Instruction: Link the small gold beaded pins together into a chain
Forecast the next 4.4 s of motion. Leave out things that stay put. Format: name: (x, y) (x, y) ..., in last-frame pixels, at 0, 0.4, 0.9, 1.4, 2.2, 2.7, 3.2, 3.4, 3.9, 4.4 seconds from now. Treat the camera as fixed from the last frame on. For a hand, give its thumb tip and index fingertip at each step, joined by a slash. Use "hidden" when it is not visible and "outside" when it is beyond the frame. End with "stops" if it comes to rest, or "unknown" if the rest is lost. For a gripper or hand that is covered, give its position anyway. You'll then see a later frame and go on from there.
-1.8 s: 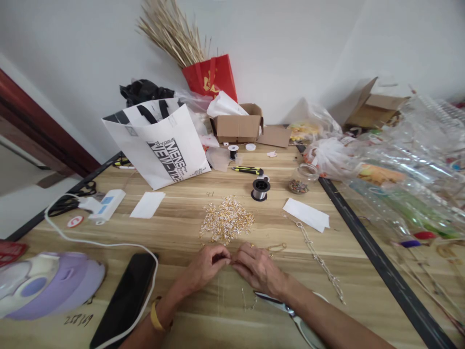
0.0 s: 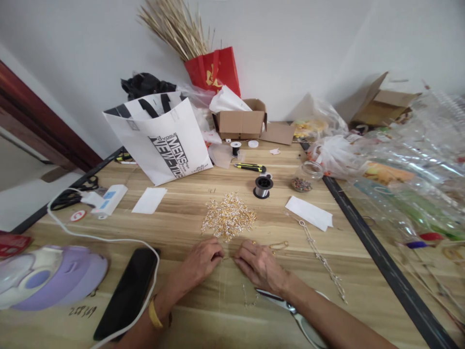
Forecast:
left hand: (219, 255)/(223, 264) (220, 255)/(222, 263) (228, 255)/(227, 258) (230, 254)/(233, 255) (229, 254)/(235, 247) (228, 254)/(235, 248) (229, 254)/(238, 251) (229, 254)/(238, 251) (230, 256)/(239, 252) (228, 254)/(237, 248)

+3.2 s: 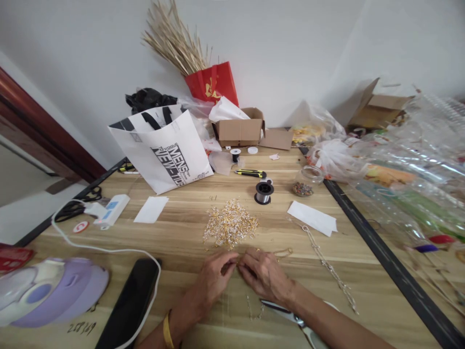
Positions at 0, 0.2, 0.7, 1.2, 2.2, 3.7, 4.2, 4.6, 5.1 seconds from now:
left hand: (232, 263)/(241, 259) (232, 263)/(241, 260) (233, 265)/(242, 261) (231, 263)/(239, 257) (236, 263)/(243, 262) (233, 262)/(241, 260) (229, 259)/(237, 257) stops
right hand: (242, 267)/(240, 270) (242, 267)/(240, 270) (242, 266)/(238, 269) (243, 266)/(237, 268) (242, 266)/(241, 271) (242, 265)/(238, 268) (245, 261)/(240, 266) (246, 258)/(244, 267) (241, 265)/(240, 269)

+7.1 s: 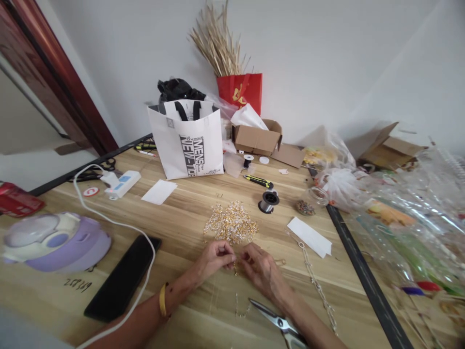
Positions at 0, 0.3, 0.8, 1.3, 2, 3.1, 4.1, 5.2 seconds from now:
left hand: (240, 258)/(232, 258) (239, 255)/(233, 259) (241, 258)/(234, 261) (243, 261)/(236, 267) (246, 259)/(238, 265) (245, 260)/(239, 261) (241, 252)/(236, 255) (244, 253)/(237, 256)
right hand: (244, 260)/(242, 264) (243, 259)/(240, 265) (245, 259)/(242, 266) (240, 259)/(240, 263) (243, 257)/(241, 263) (245, 251)/(248, 263) (243, 249)/(246, 262) (246, 255)/(244, 260)

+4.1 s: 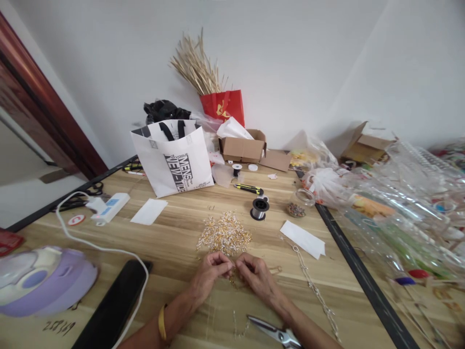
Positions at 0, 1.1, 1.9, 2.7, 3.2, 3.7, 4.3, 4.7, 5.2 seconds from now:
gold beaded pin chain: (234, 278) (234, 277) (236, 279) (246, 281) (235, 284) stops
left hand: (234, 266)/(230, 269) (237, 266)/(230, 269) (243, 273)/(232, 279) (238, 286)/(231, 288) (234, 272)/(230, 279) (235, 267)/(230, 274) (236, 265)/(228, 272) stops
right hand: (236, 262)/(240, 275) (240, 267)/(238, 273) (239, 271)/(235, 273) (262, 214)/(252, 204) (243, 260)/(241, 262) (235, 272)/(231, 278) (234, 269)/(233, 276) stops

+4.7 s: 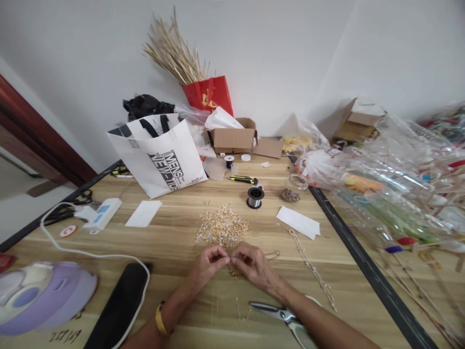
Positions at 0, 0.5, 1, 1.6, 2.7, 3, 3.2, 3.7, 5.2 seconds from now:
right hand: (232, 259)/(232, 265) (232, 259)/(231, 267) (233, 265)/(231, 271) (234, 266)/(233, 272) (232, 271)/(230, 273) (229, 262)/(227, 257) stops

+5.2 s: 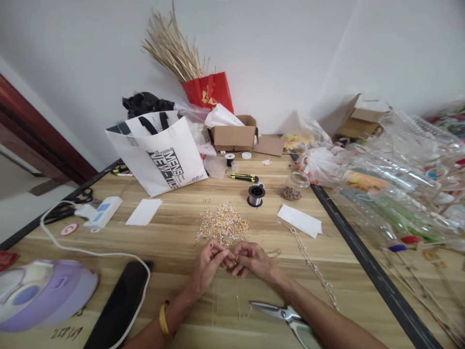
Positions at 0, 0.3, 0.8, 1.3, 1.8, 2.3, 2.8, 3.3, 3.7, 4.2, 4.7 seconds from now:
left hand: (231, 250)/(225, 254) (231, 249)/(224, 254) (231, 254)/(225, 255) (232, 264)/(230, 262) (234, 265)/(229, 265) (234, 263)/(227, 264) (233, 263)/(227, 262) (233, 262)/(228, 261) (233, 260)/(229, 261) (233, 262)/(229, 262) (231, 260)/(230, 258)
right hand: (231, 258)/(235, 258) (232, 253)/(235, 257) (234, 266)/(228, 265) (234, 267)/(227, 265) (233, 268)/(225, 266) (235, 261)/(228, 262) (234, 259)/(233, 264) stops

